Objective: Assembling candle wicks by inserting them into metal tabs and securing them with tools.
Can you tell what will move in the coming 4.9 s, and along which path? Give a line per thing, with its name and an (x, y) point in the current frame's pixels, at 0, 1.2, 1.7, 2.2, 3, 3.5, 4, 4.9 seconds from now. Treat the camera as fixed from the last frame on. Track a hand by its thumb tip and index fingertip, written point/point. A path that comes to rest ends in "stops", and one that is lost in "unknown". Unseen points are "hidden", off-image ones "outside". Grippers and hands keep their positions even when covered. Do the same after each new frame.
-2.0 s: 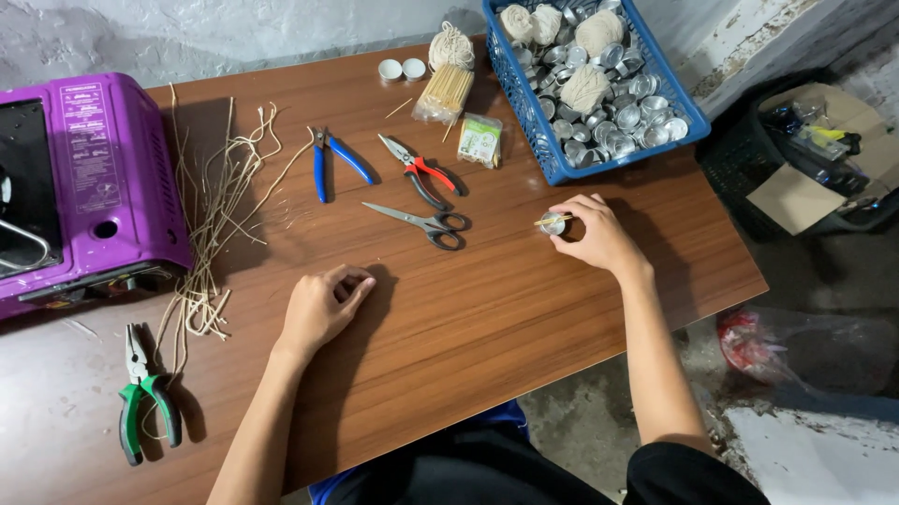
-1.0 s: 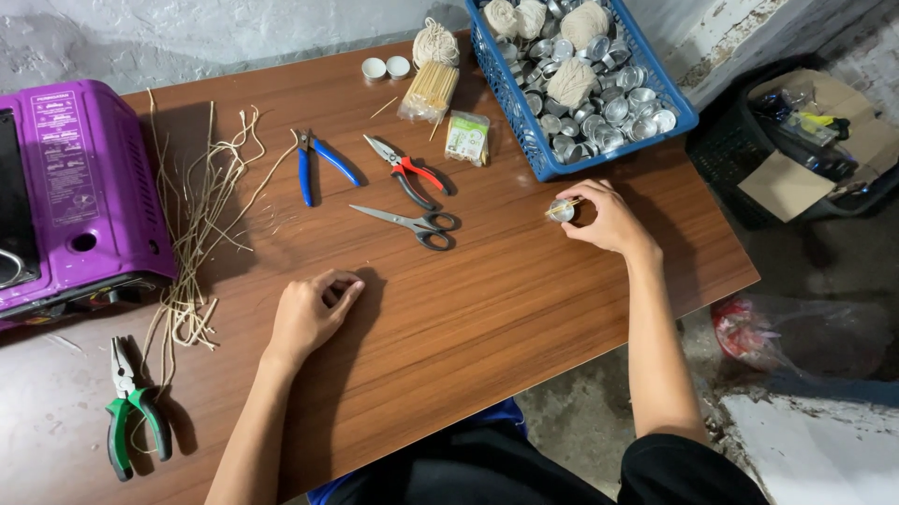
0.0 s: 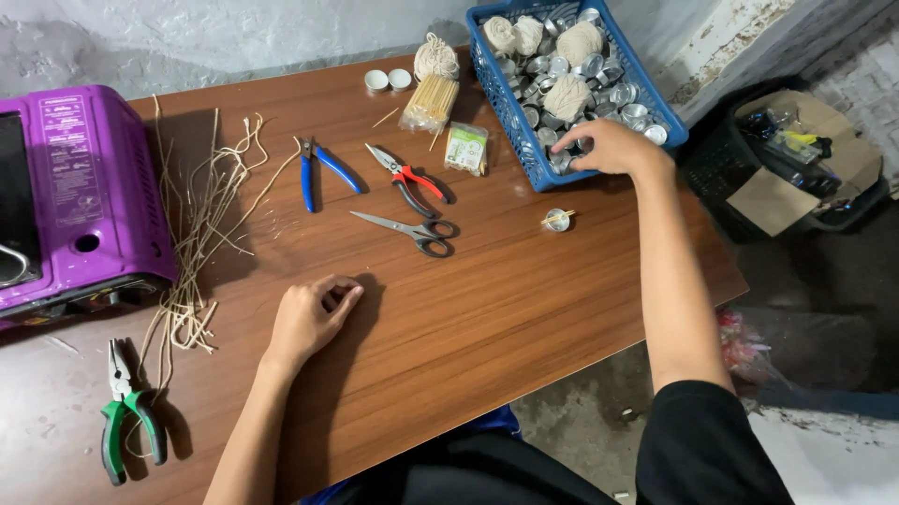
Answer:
pair of wooden toothpicks: hidden hidden hidden hidden (481, 169) (488, 202) (373, 274) (364, 262)
left hand: (358, 295)/(354, 289) (210, 294)/(205, 293) (248, 319)/(239, 312) (259, 319)/(246, 313) (254, 312)/(245, 311) (239, 305)/(219, 310) (257, 309)/(255, 308) (255, 292)/(251, 282)
right hand: (573, 167)/(557, 151) (367, 297)/(362, 282) (369, 293)/(364, 276) (377, 275)/(375, 260) (480, 180)/(481, 182) (496, 221)/(497, 218) (399, 288)/(400, 286) (389, 269)/(396, 267)

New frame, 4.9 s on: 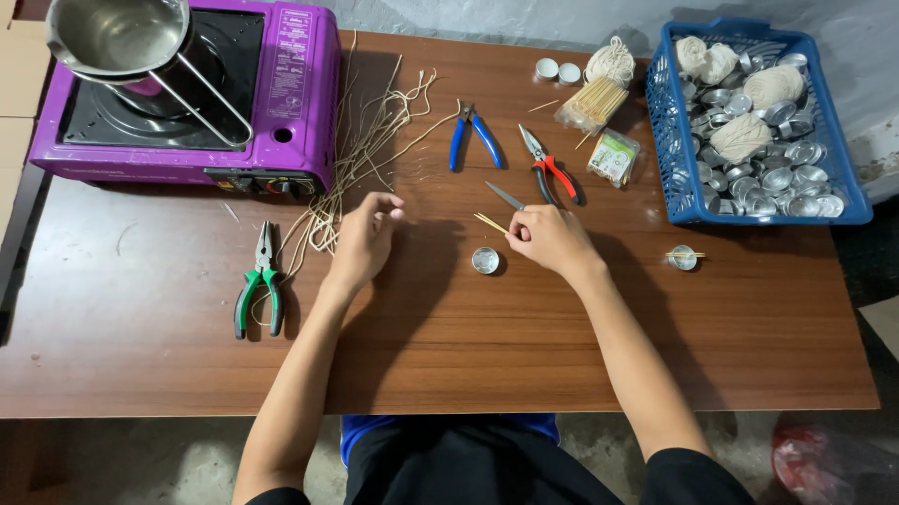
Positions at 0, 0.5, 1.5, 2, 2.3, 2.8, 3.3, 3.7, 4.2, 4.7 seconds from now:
pair of wooden toothpicks: (493, 224) (489, 218) (480, 225) (476, 222) (471, 221) (469, 221) (473, 221) (472, 223) stops
left hand: (397, 216)/(396, 207) (420, 218)/(423, 206) (472, 222)/(466, 203) (471, 224)/(460, 204) (470, 225)/(457, 204) (470, 227)/(462, 209) (474, 226)/(473, 215) (473, 225)/(473, 218) stops
right hand: (513, 238)/(520, 239) (497, 222)/(498, 220) (481, 233)/(482, 224) (480, 226)/(477, 219) (471, 227)/(467, 213) (473, 226)/(468, 212) (478, 224)/(474, 210) (479, 224)/(471, 215) (480, 225)/(469, 219) (472, 223)/(467, 216)

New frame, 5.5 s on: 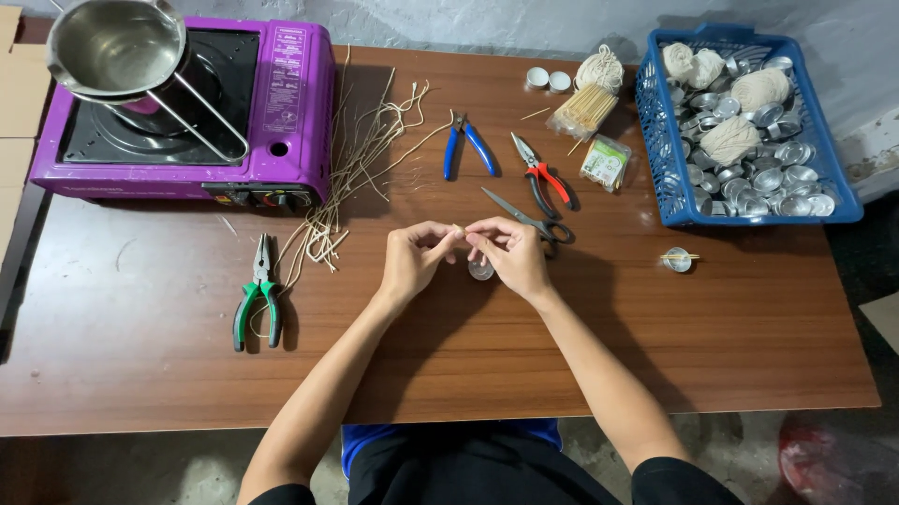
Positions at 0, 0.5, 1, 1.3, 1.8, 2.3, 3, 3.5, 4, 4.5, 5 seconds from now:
pair of wooden toothpicks: (462, 230) (467, 226) (463, 238) (465, 250) (466, 239) (460, 235) (463, 240) (456, 253) (456, 241) stops
left hand: (466, 234)/(466, 231) (471, 237)/(468, 232) (450, 242)/(441, 249) (449, 247)/(439, 247) (459, 243)/(457, 240) (451, 242)/(441, 249) (459, 242)/(449, 223) (451, 246)/(452, 233) (451, 244)/(435, 215) (453, 246)/(430, 219) (456, 245)/(432, 224)
right hand: (469, 236)/(466, 229) (475, 226)/(468, 221) (471, 236)/(469, 237) (475, 249)/(470, 249) (469, 238)/(465, 237) (470, 235)/(466, 232) (470, 242)/(466, 241) (466, 253)/(455, 255) (464, 244)/(457, 236) (463, 248)/(458, 241) (464, 240)/(462, 246)

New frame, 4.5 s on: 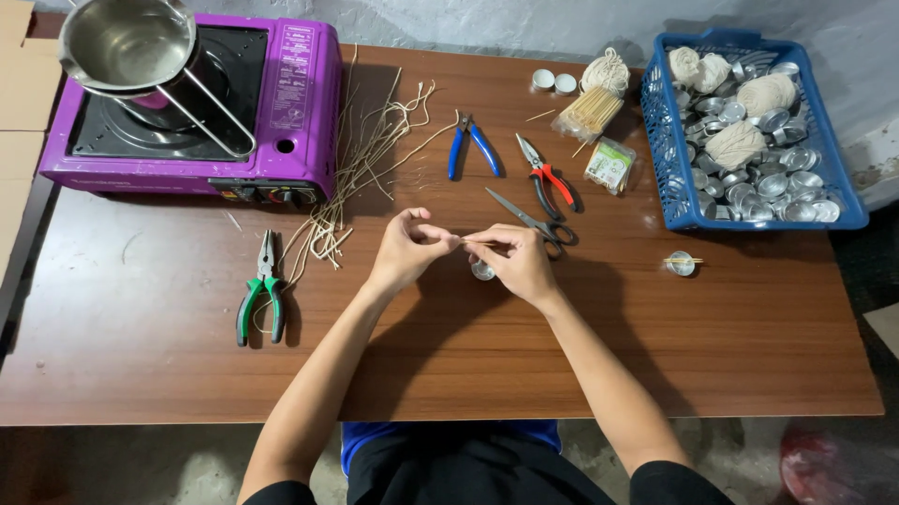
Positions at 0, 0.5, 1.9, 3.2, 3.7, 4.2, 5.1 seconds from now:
pair of wooden toothpicks: (462, 240) (464, 239) (469, 231) (449, 207) (444, 207) (446, 212) (447, 216)
red and black needle-nose pliers: (542, 171) (542, 171) (542, 171) (542, 171) (550, 165) (508, 226) (474, 248)
left hand: (457, 244)/(434, 218) (460, 244)/(436, 223) (464, 231)/(446, 203) (444, 214)/(445, 209) (438, 209)/(438, 205) (442, 213)/(446, 219) (449, 215)/(447, 220)
right hand: (467, 247)/(462, 239) (468, 238)/(466, 245) (472, 238)/(474, 228) (530, 199)/(555, 198) (548, 182)/(563, 185) (524, 238)/(514, 246) (483, 263)/(496, 274)

